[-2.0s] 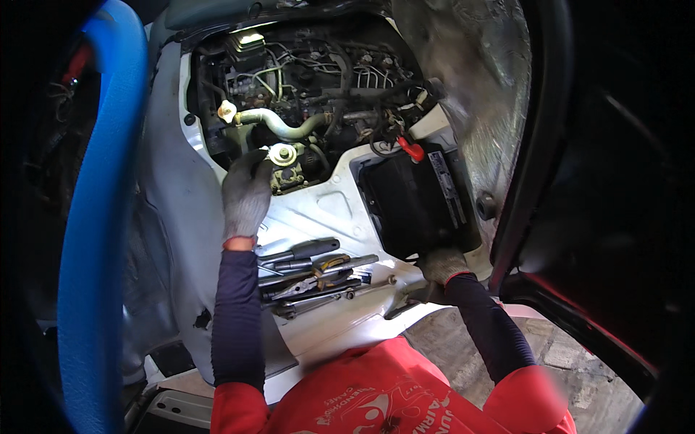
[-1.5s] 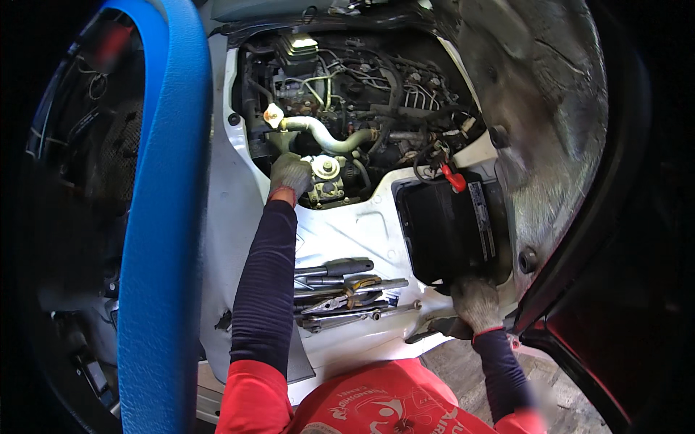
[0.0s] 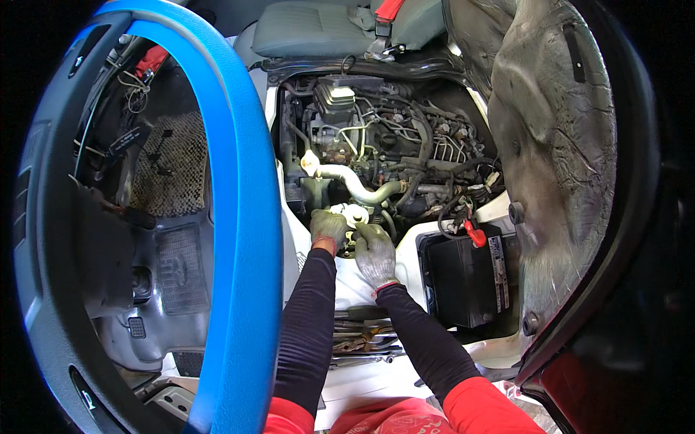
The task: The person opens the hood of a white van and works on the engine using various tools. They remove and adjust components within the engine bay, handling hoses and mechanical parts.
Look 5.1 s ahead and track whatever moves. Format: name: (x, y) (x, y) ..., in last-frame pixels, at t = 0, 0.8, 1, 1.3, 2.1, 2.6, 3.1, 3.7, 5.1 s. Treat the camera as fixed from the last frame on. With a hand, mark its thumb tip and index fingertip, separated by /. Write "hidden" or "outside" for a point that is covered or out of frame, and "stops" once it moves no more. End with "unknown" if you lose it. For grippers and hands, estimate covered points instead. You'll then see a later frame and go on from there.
yellow-handled needle-nose pliers: (364, 330) (364, 330) (364, 330) (364, 330) (364, 330) (364, 330) (363, 342) (374, 267) (342, 208)
left hand: (338, 222)/(331, 218) (348, 222)/(343, 220) (354, 229)/(344, 218) (323, 231)/(321, 231) (323, 234)/(322, 230) (326, 226)/(320, 218) (319, 225)/(316, 219) (363, 276)/(367, 260) (318, 253)/(324, 240)
right hand: (362, 240)/(359, 225) (358, 243)/(357, 229) (362, 239)/(361, 227) (379, 232)/(374, 219) (381, 237)/(375, 224) (389, 256)/(385, 243) (374, 357)/(374, 341) (388, 287)/(388, 263) (340, 199)/(344, 191)

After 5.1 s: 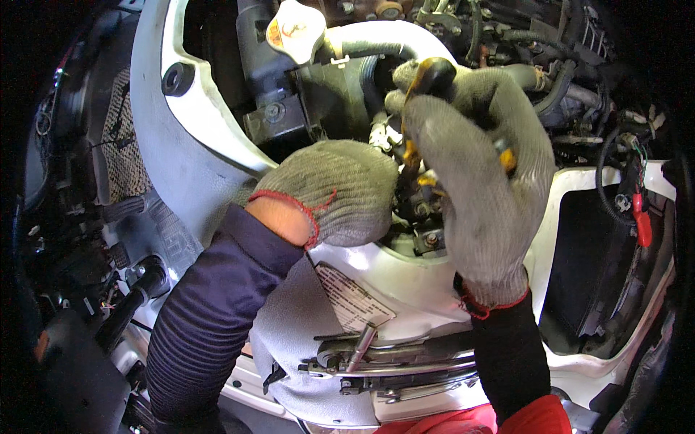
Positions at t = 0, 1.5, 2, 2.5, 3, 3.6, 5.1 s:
yellow-handled needle-nose pliers: (421, 157) (411, 135) (414, 132) (377, 120) (409, 125) (368, 70) (428, 129)
left hand: (371, 211)/(382, 179) (370, 204)/(376, 179) (369, 206)/(376, 179) (371, 205)/(374, 180) (366, 198)/(373, 174) (364, 187)/(368, 169) (343, 177)/(357, 164)
right hand: (412, 125)/(422, 93) (371, 94)/(392, 98) (412, 95)/(395, 67) (372, 75)/(360, 56) (396, 81)/(384, 68) (348, 104)/(327, 87) (404, 91)/(423, 91)

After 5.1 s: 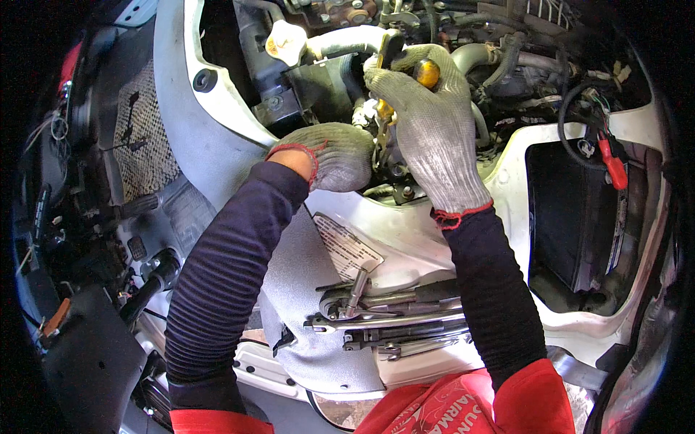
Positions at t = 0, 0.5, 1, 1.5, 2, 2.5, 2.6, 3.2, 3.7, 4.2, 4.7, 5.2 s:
yellow-handled needle-nose pliers: (391, 103) (376, 88) (332, 85) (332, 90) (358, 84) (367, 96) (343, 116) (341, 96) (384, 93) (401, 77) (401, 83) (380, 94)
left hand: (337, 159)/(349, 149) (332, 154)/(341, 140) (273, 107)/(272, 79) (318, 90)/(313, 56) (309, 114)/(304, 70) (298, 118)/(301, 66) (293, 123)/(287, 66) (295, 110)/(279, 66) (312, 113)/(314, 56) (333, 53)/(331, 20) (318, 68)/(316, 33) (323, 83)/(328, 46)
right hand: (370, 78)/(386, 76) (351, 97)/(367, 85) (325, 113)/(332, 87) (311, 110)/(317, 83) (332, 121)/(325, 93) (347, 143)/(325, 106) (333, 161)/(301, 118) (315, 127)/(314, 78) (349, 131)/(337, 93) (363, 119)/(350, 91) (336, 117)/(341, 79) (334, 118)/(321, 78)

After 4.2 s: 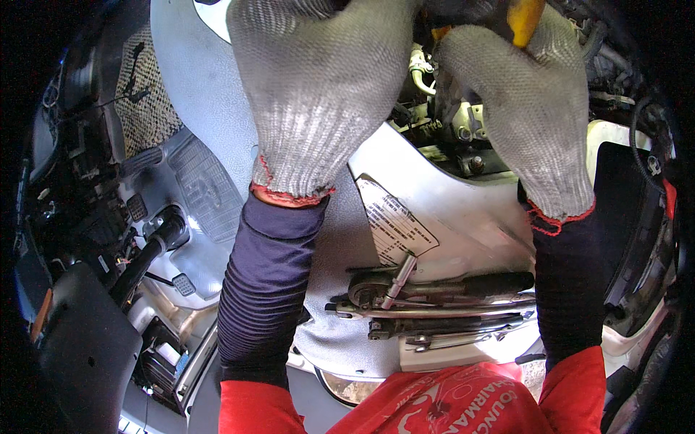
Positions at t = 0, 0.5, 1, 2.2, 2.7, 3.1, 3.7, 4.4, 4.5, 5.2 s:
yellow-handled needle-nose pliers: (489, 22) (483, 31) (452, 39) (429, 54) (448, 87) (643, 237) (467, 250) (489, 253) stops
left hand: outside outside outside (311, 76)/(301, 29) (303, 80)/(297, 32) (300, 84)/(299, 36) (298, 71)/(297, 32) (306, 61)/(312, 31) (312, 71)/(316, 36) (350, 329)/(342, 315)
right hand: (452, 55)/(436, 14) (413, 44)/outside (408, 46)/outside (400, 85)/(355, 26) (459, 93)/(449, 48) (569, 171)/(589, 109) (469, 283)/(485, 243) (505, 330)/(505, 319) (515, 324)/(514, 314) (459, 309)/(458, 297)

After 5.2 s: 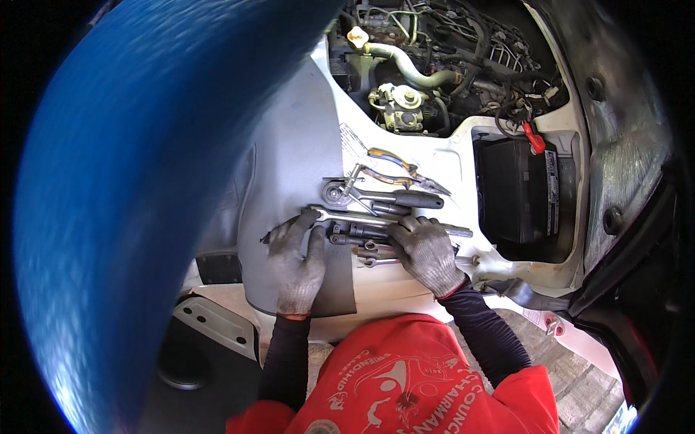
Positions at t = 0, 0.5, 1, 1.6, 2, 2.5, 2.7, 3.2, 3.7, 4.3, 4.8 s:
large ratchet wrench with black grip: (382, 196) (382, 196) (382, 196) (381, 192) (378, 192) (378, 190) (379, 196) (422, 259) (442, 312) (446, 301) (440, 314)
small sliding T-handle with chrome socket: (352, 181) (352, 181) (352, 181) (349, 177) (341, 200) (342, 191) (333, 203) (312, 206) stops
black socket extension bar: (367, 231) (367, 231) (367, 231) (367, 231) (367, 231) (367, 231) (367, 231) (367, 231) (393, 264) (400, 252) (404, 260)
left hand: (317, 230)/(314, 215) (326, 240)/(322, 224) (331, 243)/(324, 226) (357, 190)/(338, 182) (350, 198)/(332, 197) (350, 199)/(329, 189) (341, 211)/(321, 204) (320, 220)/(317, 209) (393, 287)/(400, 261) (413, 270)/(408, 251) (411, 280)/(426, 254)
right hand: (396, 244)/(394, 231) (395, 245)/(395, 232) (388, 251)/(395, 231) (398, 214)/(393, 200) (381, 195)/(382, 185) (374, 193)/(376, 182) (373, 204)/(377, 186) (401, 241)/(398, 243) (448, 276)/(430, 302) (457, 278)/(435, 273) (449, 302)/(428, 296)

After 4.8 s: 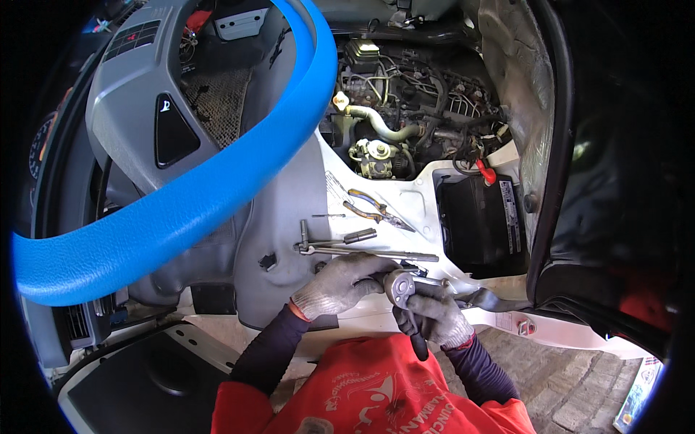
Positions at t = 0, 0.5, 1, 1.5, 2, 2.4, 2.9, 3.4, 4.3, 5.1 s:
large ratchet wrench with black grip: (408, 312) (419, 229) (410, 161) (413, 147) (410, 144) (416, 146) (407, 144) (414, 148) (430, 138) (432, 143)
black socket extension bar: (378, 279) (384, 213) (376, 166) (373, 165) (378, 160) (377, 159) (376, 158) (374, 158) (393, 149) hidden
left hand: (383, 289)/(393, 266) (385, 209)/(382, 202) (381, 164)/(381, 153) (376, 146)/(380, 142) (376, 127)/(383, 131) (383, 134)/(383, 135) (377, 132)/(378, 130) (382, 159)/(374, 151) (401, 149)/(392, 144) (401, 125)/(410, 131)
right hand: (415, 301)/(398, 301) (415, 244)/(420, 207) (415, 162)/(410, 153) (446, 168)/(444, 151) (444, 116)/(447, 133) (441, 130)/(441, 137) (446, 135)/(441, 138) (446, 153)/(450, 154) (448, 154)/(455, 135) (456, 156)/(455, 141)

